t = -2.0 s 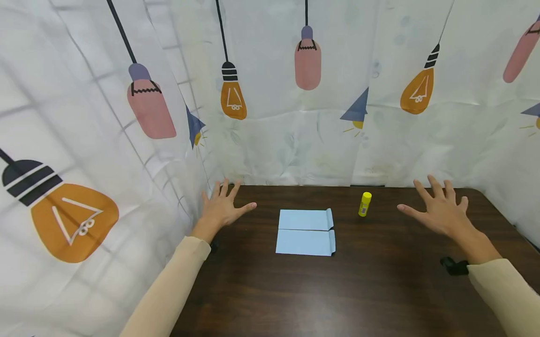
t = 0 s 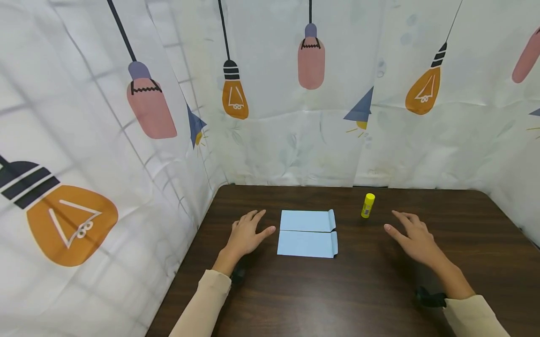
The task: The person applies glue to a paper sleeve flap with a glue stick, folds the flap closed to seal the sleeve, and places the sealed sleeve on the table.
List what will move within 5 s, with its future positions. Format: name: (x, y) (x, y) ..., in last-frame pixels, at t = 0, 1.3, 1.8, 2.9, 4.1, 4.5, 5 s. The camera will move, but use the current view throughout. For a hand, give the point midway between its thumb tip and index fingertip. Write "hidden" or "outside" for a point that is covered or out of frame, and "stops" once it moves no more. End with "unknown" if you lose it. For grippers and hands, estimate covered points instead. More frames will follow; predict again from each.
left hand: (261, 220) (280, 220) (284, 224) (288, 233) (288, 233) (288, 231) (287, 221)
right hand: (384, 220) (372, 209) (366, 207) (362, 210) (363, 210) (359, 209) (351, 207)

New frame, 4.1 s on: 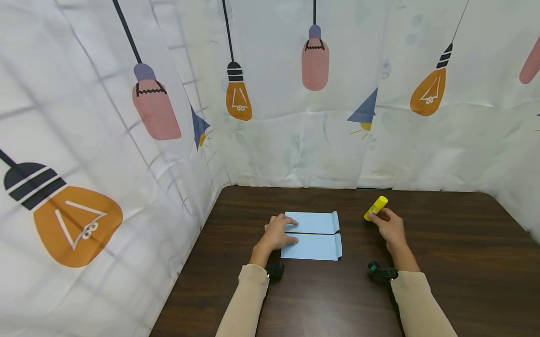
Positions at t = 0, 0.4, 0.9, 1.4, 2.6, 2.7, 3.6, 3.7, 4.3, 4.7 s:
yellow glue stick: (374, 211) (369, 210) (363, 207) (355, 207) (338, 210) (337, 210) (328, 219) stops
yellow glue stick cap: (382, 201) (377, 199) (369, 195) (356, 192) (328, 201) (326, 203) (312, 215) stops
left hand: (291, 234) (291, 233) (291, 223) (292, 218) (301, 215) (301, 215) (308, 214) stops
right hand: (367, 212) (363, 211) (355, 209) (349, 207) (334, 215) (333, 216) (322, 224) stops

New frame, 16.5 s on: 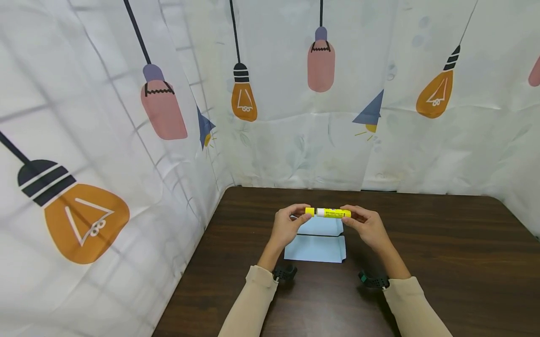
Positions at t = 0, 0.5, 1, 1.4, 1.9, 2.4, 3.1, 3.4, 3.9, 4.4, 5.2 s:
yellow glue stick cap: (310, 212) (308, 210) (306, 209) (306, 209) (304, 208) (303, 208) (296, 208) (291, 208) (284, 209) (276, 213) (274, 222)
left hand: (304, 212) (301, 211) (300, 210) (299, 210) (298, 209) (297, 208) (289, 209) (284, 209) (277, 209) (270, 213) (269, 224)

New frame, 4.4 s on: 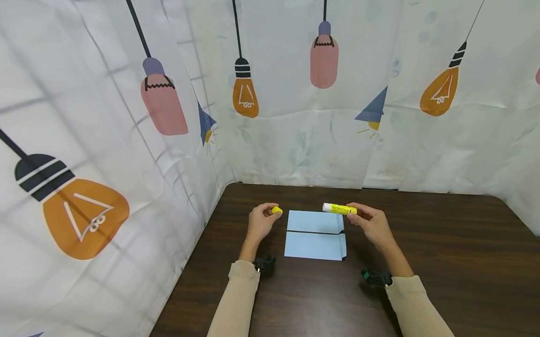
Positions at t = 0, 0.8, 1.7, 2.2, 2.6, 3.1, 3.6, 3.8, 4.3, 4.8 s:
yellow glue stick: (340, 209) (340, 208) (340, 209) (338, 210) (335, 209) (330, 210) (326, 211) stops
yellow glue stick cap: (277, 211) (275, 220) stops
left hand: (271, 211) (269, 221) (270, 225) (270, 216) (289, 209) (308, 212) stops
right hand: (342, 211) (342, 212) (341, 212) (339, 212) (336, 211) (332, 212) (328, 214) stops

